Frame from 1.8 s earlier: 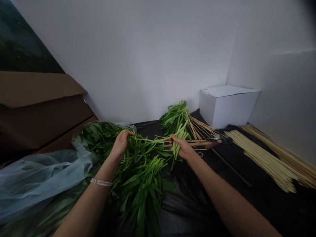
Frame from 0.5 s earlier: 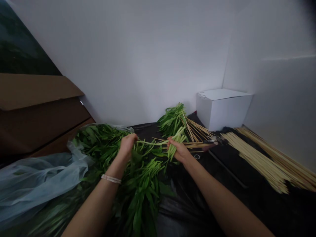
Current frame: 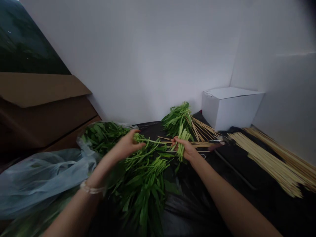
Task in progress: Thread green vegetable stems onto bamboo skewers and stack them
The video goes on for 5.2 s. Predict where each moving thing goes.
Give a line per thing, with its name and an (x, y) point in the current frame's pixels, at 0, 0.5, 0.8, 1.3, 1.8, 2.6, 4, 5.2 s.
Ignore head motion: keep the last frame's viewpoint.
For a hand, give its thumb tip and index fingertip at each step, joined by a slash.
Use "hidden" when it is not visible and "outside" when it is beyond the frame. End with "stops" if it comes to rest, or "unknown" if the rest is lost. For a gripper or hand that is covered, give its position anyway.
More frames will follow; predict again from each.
leafy water spinach stem: hidden (148, 140) (144, 140) (152, 128) (159, 143) (147, 148) stops

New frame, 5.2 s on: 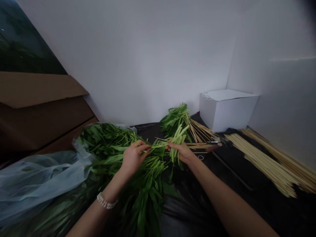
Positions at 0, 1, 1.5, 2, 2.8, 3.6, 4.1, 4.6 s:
bunch of cut green stalks: (176, 145) (180, 145) (183, 144) (179, 146) (175, 147) (177, 146) (177, 145) (161, 145)
leafy water spinach stem: (147, 148) (152, 151) (147, 153) (150, 149) (153, 152) (129, 156) hidden hidden
left hand: (149, 148)/(151, 148) (151, 153)/(151, 155) unknown
right hand: (168, 144)/(169, 142) (173, 137)/(177, 143) (177, 136)/(178, 138) (174, 139)/(174, 139) (168, 142)/(169, 144) unknown

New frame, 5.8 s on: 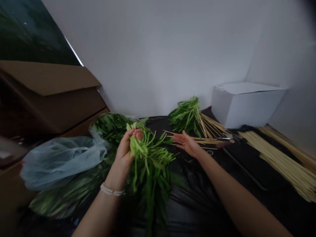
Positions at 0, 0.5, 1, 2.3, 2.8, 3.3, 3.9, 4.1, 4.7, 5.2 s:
bunch of cut green stalks: (138, 146) outside hidden hidden hidden hidden hidden hidden hidden hidden
leafy water spinach stem: hidden hidden hidden (148, 116) (170, 137) (161, 140) (163, 141) (161, 141) (157, 141) (164, 140)
left hand: (136, 131)/(134, 130) outside unknown
right hand: (183, 131)/(174, 136) (179, 137)/(175, 141) (178, 137)/(175, 141) (174, 137)/(172, 139) (175, 135)/(174, 136) (178, 132)/(177, 135) (176, 135)/(174, 137) stops

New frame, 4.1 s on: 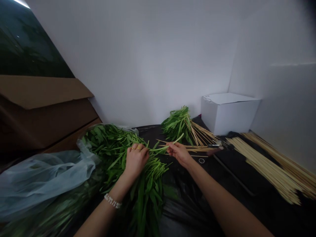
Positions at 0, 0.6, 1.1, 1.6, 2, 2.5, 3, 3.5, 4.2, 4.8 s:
leafy water spinach stem: (154, 151) (149, 152) (157, 150) (156, 152) (157, 153) (158, 156) (155, 154) (156, 156) (157, 149) (123, 143)
left hand: (147, 152)/(149, 152) (113, 136)/(115, 136) (157, 148)/(157, 147) (154, 150)/(154, 150) (155, 151)/(153, 152) (156, 156)/(157, 157) (143, 147)/(144, 150) (152, 140)/(152, 144) (157, 149)/(157, 151) (125, 128)/(127, 131)
right hand: (168, 144)/(167, 145) (170, 144)/(169, 143) (169, 145)/(167, 143) (171, 143)/(170, 142) (171, 143)/(170, 143) (169, 143)/(170, 146) (171, 143)/(171, 144) (168, 145)/(167, 145) (164, 148)/(163, 148) (179, 144)/(177, 143)

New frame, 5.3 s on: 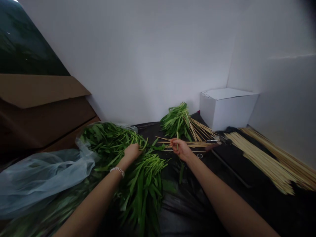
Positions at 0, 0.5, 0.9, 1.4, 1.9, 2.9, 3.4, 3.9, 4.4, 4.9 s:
leafy water spinach sprig: (138, 146) (117, 117) (164, 140) (159, 133) (155, 137) (155, 147) (150, 147) (152, 148) (155, 150) (150, 142)
left hand: (142, 151)/(139, 152) (121, 117)/(118, 116) (163, 143)/(164, 141) (149, 144)/(148, 141) (135, 144)/(137, 147) (151, 148)/(153, 145) (137, 144)/(139, 146) (138, 139)/(136, 138) (150, 151)/(155, 147) (135, 141)/(137, 142)
right hand: (173, 142)/(172, 141) (172, 142)/(172, 140) (168, 138)/(169, 140) (178, 133)/(178, 135) (178, 133)/(179, 136) (174, 136)/(174, 138) (173, 137)/(173, 139) stops

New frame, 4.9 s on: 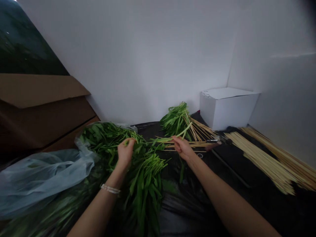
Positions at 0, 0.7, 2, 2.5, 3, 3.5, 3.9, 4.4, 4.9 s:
stalk offcut with one leaf: (181, 145) (179, 144) (184, 144) (180, 144) (178, 144) (178, 144) (178, 151) stops
leafy water spinach sprig: (151, 142) (149, 148) (152, 148) (153, 151) (162, 142) (162, 143) (147, 147) (112, 156) (145, 179)
left hand: (135, 141)/(137, 142) (133, 131)/(131, 129) unknown
right hand: (172, 137)/(172, 139) (168, 140)/(168, 140) (174, 135)/(175, 139) (170, 137)/(170, 141) (167, 139)/(169, 142) (166, 142)/(170, 144) (171, 139)/(175, 142) stops

